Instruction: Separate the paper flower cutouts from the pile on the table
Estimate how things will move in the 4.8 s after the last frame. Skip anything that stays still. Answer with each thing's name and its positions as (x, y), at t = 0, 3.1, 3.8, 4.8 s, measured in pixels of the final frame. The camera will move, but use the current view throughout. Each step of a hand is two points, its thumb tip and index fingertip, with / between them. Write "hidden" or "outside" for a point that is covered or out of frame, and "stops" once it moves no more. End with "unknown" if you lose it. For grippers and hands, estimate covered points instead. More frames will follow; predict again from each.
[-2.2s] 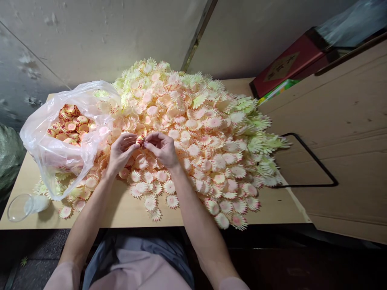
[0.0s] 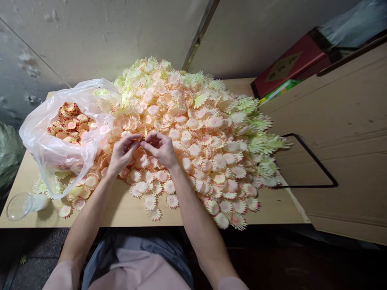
left hand: (140, 144)/(142, 138) (143, 146)/(146, 140) (144, 146)/(144, 139) (139, 143)/(135, 134)

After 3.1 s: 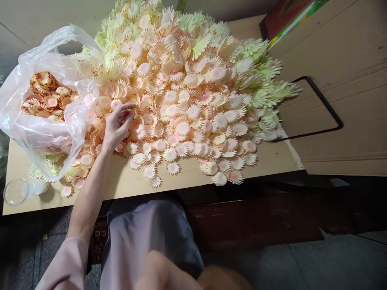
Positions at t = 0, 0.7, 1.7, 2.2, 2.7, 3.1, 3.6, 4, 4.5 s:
small stack of red-tipped paper flower cutouts: (132, 111) (131, 110) (122, 110) (129, 108) stops
left hand: (134, 116)/(136, 108) (135, 114)/(135, 107) (128, 111)/(123, 101) (133, 118)/(127, 103) (128, 114)/(125, 104) (130, 117)/(127, 105) (134, 120)/(130, 105) (132, 113)/(131, 103) (131, 113)/(130, 102)

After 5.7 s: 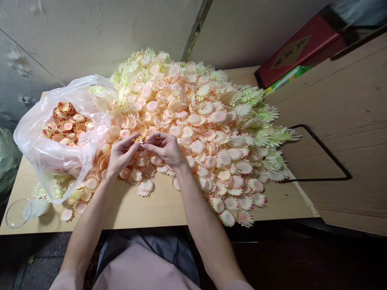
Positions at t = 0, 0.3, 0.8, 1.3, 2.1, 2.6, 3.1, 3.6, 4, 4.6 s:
left hand: (141, 145)/(140, 134) (141, 144)/(140, 133) (142, 145)/(142, 135) (141, 145)/(141, 135) (141, 145)/(141, 135) (142, 146)/(141, 135) (143, 146)/(140, 133) (142, 146)/(137, 139) stops
right hand: (143, 147)/(148, 142) (144, 148)/(147, 141) (144, 148)/(148, 144) (144, 148)/(149, 143) (145, 148)/(151, 144) (145, 148)/(154, 144) (146, 147)/(158, 144) (145, 145)/(158, 144) (143, 145)/(156, 146) (143, 145)/(157, 147)

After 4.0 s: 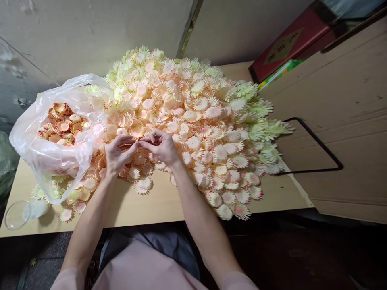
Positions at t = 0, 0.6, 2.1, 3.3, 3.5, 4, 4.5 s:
left hand: (139, 146)/(134, 139) (136, 145)/(133, 139) (137, 143)/(133, 139) (134, 143)/(132, 141) (135, 144)/(133, 142) (138, 146)/(139, 142) (132, 138)/(130, 135)
right hand: (140, 143)/(153, 144) (139, 143)/(154, 145) (139, 143)/(153, 144) (140, 144)/(147, 137) (142, 143)/(148, 137) (139, 145)/(144, 138) (143, 144)/(149, 134)

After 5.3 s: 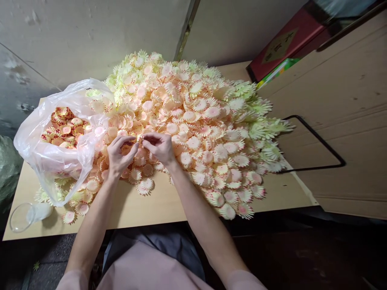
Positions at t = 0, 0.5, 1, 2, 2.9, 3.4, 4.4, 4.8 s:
small stack of red-tipped paper flower cutouts: (139, 141) (139, 143) (135, 142) (122, 139) (133, 136) (135, 138) (138, 139) (138, 139)
left hand: (138, 144)/(137, 140) (139, 147)/(140, 142) (133, 145)/(135, 139) (125, 137)/(123, 142) (128, 140)/(133, 133) (133, 140)/(130, 130) (140, 145)/(138, 134) (138, 144)/(137, 135)
right hand: (141, 142)/(141, 138) (140, 144)/(141, 143) (142, 143)/(141, 141) (132, 149)/(135, 153) (138, 140)/(140, 136) (138, 140)/(141, 135) (142, 142)/(144, 136) (142, 143)/(146, 137)

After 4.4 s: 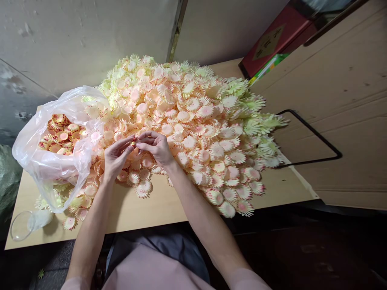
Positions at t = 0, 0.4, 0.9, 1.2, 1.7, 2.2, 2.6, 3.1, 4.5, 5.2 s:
small stack of red-tipped paper flower cutouts: (134, 143) (133, 143) (134, 144) (135, 144) (136, 143) (136, 142) (133, 142) (131, 144) (122, 145) (129, 144)
left hand: (135, 148)/(134, 138) (134, 148)/(133, 139) (136, 151)/(131, 139) (137, 151)/(132, 139) (138, 152)/(134, 135) (133, 146)/(130, 136) (134, 147)/(131, 135) (139, 151)/(131, 138) (127, 143)/(123, 140) (129, 147)/(131, 139)
right hand: (137, 146)/(139, 140) (137, 147)/(141, 140) (139, 141)/(141, 140) (139, 142)/(141, 140) (139, 142)/(141, 139) (140, 140)/(144, 139) (142, 141)/(136, 144) (133, 144)/(138, 143) (132, 149)/(136, 153) (132, 148)/(138, 156)

